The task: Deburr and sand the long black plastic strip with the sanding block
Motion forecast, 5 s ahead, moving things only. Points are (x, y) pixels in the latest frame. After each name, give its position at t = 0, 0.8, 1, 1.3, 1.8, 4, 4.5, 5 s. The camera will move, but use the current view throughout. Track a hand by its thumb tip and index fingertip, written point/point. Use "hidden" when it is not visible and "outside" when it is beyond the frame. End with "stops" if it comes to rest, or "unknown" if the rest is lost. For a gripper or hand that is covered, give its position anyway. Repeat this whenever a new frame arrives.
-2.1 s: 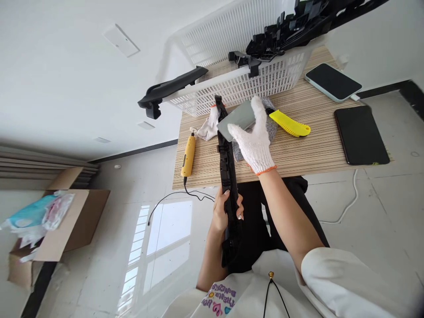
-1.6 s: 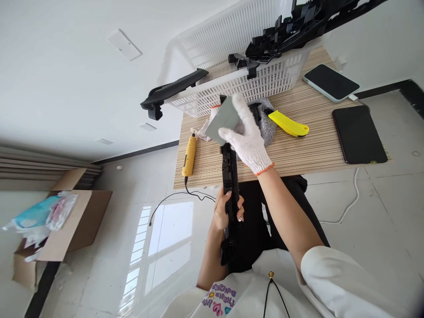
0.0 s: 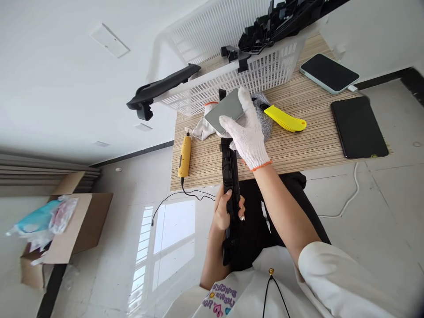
gray and white sanding block: (225, 112) (225, 118) (224, 117) (223, 118) (224, 112) hidden (214, 114) (214, 119)
right hand: (220, 118)/(226, 93) (226, 125)/(232, 92) (226, 125)/(235, 91) (224, 125)/(232, 91) (217, 120)/(234, 85) unknown

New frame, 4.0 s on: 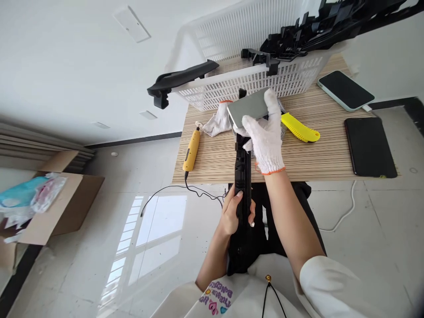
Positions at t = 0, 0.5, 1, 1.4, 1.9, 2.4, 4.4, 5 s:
long black plastic strip: (242, 178) (237, 176) (236, 175) (240, 175) (241, 172) (248, 187) (238, 180) (239, 180)
gray and white sanding block: hidden (234, 113) (233, 118) (240, 115) (243, 111) (252, 111) (230, 122) (238, 116)
left hand: (240, 189)/(248, 189) (237, 188)/(244, 188) (236, 189)/(244, 188) (239, 189)/(247, 189) (241, 187)/(248, 188) (246, 196)/(252, 197) (239, 193)/(244, 193) (239, 193)/(245, 194)

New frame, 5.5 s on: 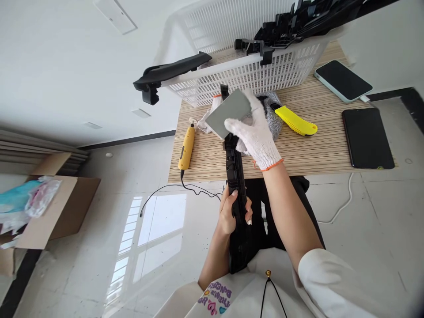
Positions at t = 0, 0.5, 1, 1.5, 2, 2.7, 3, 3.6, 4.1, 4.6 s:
long black plastic strip: (235, 177) (236, 176) (234, 187) (230, 181) (232, 185) (233, 182) (235, 182) (235, 186) (234, 192) (235, 186)
gray and white sanding block: (228, 114) (230, 113) (226, 126) (258, 143) (226, 155) (215, 149) (211, 157) (211, 171) (209, 181) (217, 172)
left hand: (236, 190)/(242, 190) (236, 188)/(243, 189) (221, 181)/(245, 200) (229, 194)/(233, 178) (234, 198)/(236, 181) (234, 198)/(235, 186) (236, 199)/(236, 185) (236, 198)/(237, 186) (234, 198)/(235, 186) (235, 199)/(236, 181)
right hand: (228, 116)/(246, 91) (228, 115)/(250, 88) (227, 129)/(234, 108) (257, 149)/(252, 164) (227, 162)/(230, 167) (216, 166)/(222, 166) (219, 161)/(226, 170) (219, 164)/(227, 170) (219, 167)/(228, 172) (226, 165)/(235, 171)

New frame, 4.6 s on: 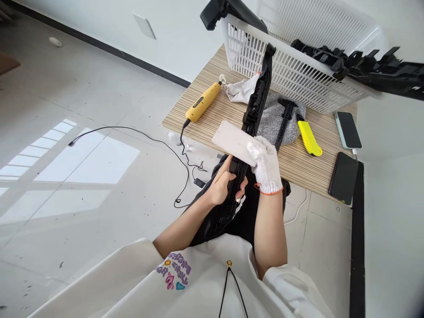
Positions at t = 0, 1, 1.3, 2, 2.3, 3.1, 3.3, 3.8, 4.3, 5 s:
long black plastic strip: (241, 164) (238, 162) (236, 160) (241, 167) (242, 167) (253, 148) (252, 141) (248, 143) (248, 142) (247, 138)
gray and white sanding block: (235, 143) (242, 141) (240, 142) (240, 145) (241, 145) (234, 148) (233, 146) (236, 147) (241, 151) (249, 149)
left hand: (236, 176)/(243, 161) (235, 175)/(242, 161) (234, 175)/(242, 159) (237, 177)/(244, 168) (236, 177)/(245, 164) (239, 179)/(243, 175) (238, 178)/(241, 173) (236, 175)/(242, 170) (239, 173)/(242, 170) (240, 173)/(245, 165)
right hand: (249, 142)/(251, 151) (250, 145)/(251, 156) (248, 147)/(251, 159) (249, 148)/(250, 159) (254, 148)/(254, 159) (242, 153)/(246, 160) (244, 152)/(243, 157) (246, 151)/(243, 155) (253, 149)/(250, 158) (260, 148)/(258, 157)

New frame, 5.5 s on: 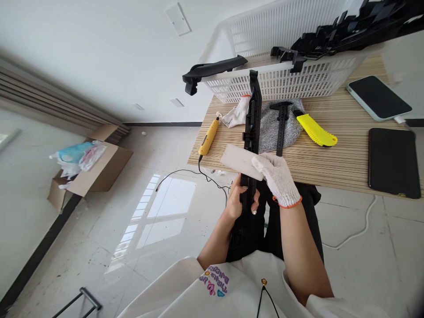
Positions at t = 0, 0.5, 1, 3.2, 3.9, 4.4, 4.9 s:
long black plastic strip: (251, 152) (251, 152) (250, 155) (244, 169) stops
gray and white sanding block: (242, 162) (242, 162) (241, 163) hidden hidden hidden (215, 157)
left hand: (247, 187)/(251, 180) (247, 187)/(250, 180) (247, 185)/(251, 180) outside/(416, 94) unknown

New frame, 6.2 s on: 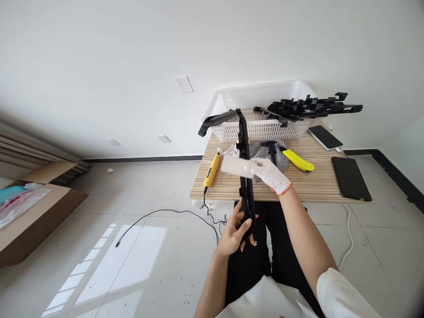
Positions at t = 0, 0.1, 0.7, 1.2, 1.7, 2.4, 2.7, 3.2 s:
long black plastic strip: (246, 181) (248, 178) (250, 176) (254, 177) (253, 175) (253, 175) (254, 174) (256, 166)
gray and white sanding block: (238, 166) (242, 155) (243, 161) (247, 164) (244, 165) (244, 169) (244, 161) (243, 155)
left hand: (250, 219)/(242, 197) (250, 218)/(242, 197) (256, 218)/(245, 195) (258, 219)/(246, 196) (257, 219)/(246, 195) (257, 217)/(247, 195) (257, 216)/(247, 195) (263, 187)/(265, 182)
right hand: (245, 165)/(248, 168) (245, 164)/(247, 167) (252, 161)/(252, 164) (254, 158)/(252, 162) (253, 153)/(253, 162) (254, 156)/(254, 164) (254, 156)/(253, 163) (250, 149)/(246, 154)

